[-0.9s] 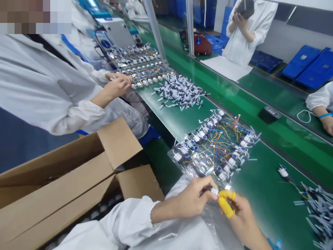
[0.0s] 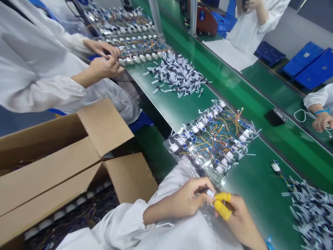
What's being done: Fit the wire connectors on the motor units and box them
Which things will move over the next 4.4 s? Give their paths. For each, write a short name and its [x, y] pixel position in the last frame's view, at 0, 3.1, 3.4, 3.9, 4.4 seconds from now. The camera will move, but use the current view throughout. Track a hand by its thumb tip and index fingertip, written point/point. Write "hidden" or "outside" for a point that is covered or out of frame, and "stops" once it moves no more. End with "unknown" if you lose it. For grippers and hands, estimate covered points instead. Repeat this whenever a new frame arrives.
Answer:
white motor unit with wires: [276, 168] [285, 172] [259, 176] [254, 180] [245, 177]
left hand: [214, 199]/[215, 199] [247, 193]/[243, 192] [245, 195]/[242, 195] [242, 188]/[241, 191] [243, 178]/[237, 162]
right hand: [215, 203]/[213, 210] [275, 171]/[277, 164] [260, 174]/[259, 171] [251, 181]/[252, 171] [237, 183]/[248, 166]

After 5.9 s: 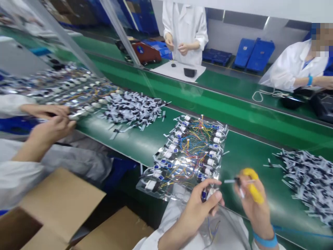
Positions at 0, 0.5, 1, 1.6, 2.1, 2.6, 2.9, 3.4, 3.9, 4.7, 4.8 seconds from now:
white motor unit with wires: [210, 194] [199, 197] [195, 196] [193, 195] [193, 196] [192, 190] [199, 193] [199, 192] [204, 191] [212, 190] [216, 200]
black connector with white tubes: [238, 182] [211, 192] [203, 193] [200, 190] [199, 190] hidden hidden hidden hidden [222, 181] [226, 190]
left hand: [223, 191]/[221, 186] [207, 194]/[207, 187] [194, 181]/[200, 191] [191, 177]/[196, 189] [193, 175]/[196, 188] [194, 180]/[192, 194] [200, 184]/[198, 195] [203, 176]/[199, 189] [203, 182]/[203, 190] [201, 194]/[205, 186] [198, 194]/[201, 191]
right hand: [247, 183]/[241, 177] [211, 193]/[207, 187] [201, 196]/[199, 193] [201, 191]/[198, 193] [199, 193]/[196, 193] [200, 192]/[194, 196] [205, 192]/[201, 196] [209, 189]/[201, 194] [214, 192]/[205, 196] [226, 181]/[224, 180] [228, 182]/[227, 184]

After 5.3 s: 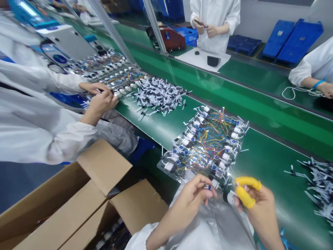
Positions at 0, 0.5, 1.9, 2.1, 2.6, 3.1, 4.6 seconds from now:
white motor unit with wires: [230, 198] [212, 186] [208, 190] [208, 190] [212, 189] [215, 190] [222, 200]
black connector with white tubes: [236, 189] [218, 189] hidden hidden hidden hidden hidden
left hand: [212, 189]/[213, 187] [205, 189]/[209, 182] [202, 191]/[208, 197] [202, 191]/[208, 196] [204, 190]/[211, 195] [201, 194]/[213, 196] [215, 209]/[217, 194]
right hand: [234, 190]/[236, 188] [218, 193]/[215, 192] [214, 194]/[210, 198] [218, 193]/[211, 196] [218, 191]/[215, 199] [225, 191]/[215, 193] [233, 207]/[233, 214]

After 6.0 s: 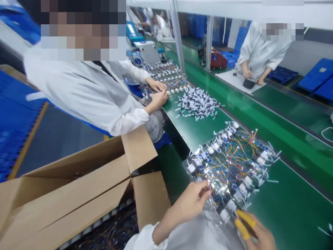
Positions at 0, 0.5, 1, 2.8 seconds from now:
clear plastic tray of motor units: [231, 169] [231, 169] [223, 164] [170, 171]
left hand: [211, 190]/[209, 198] [183, 174]/[181, 172] [192, 168]/[192, 169] outside

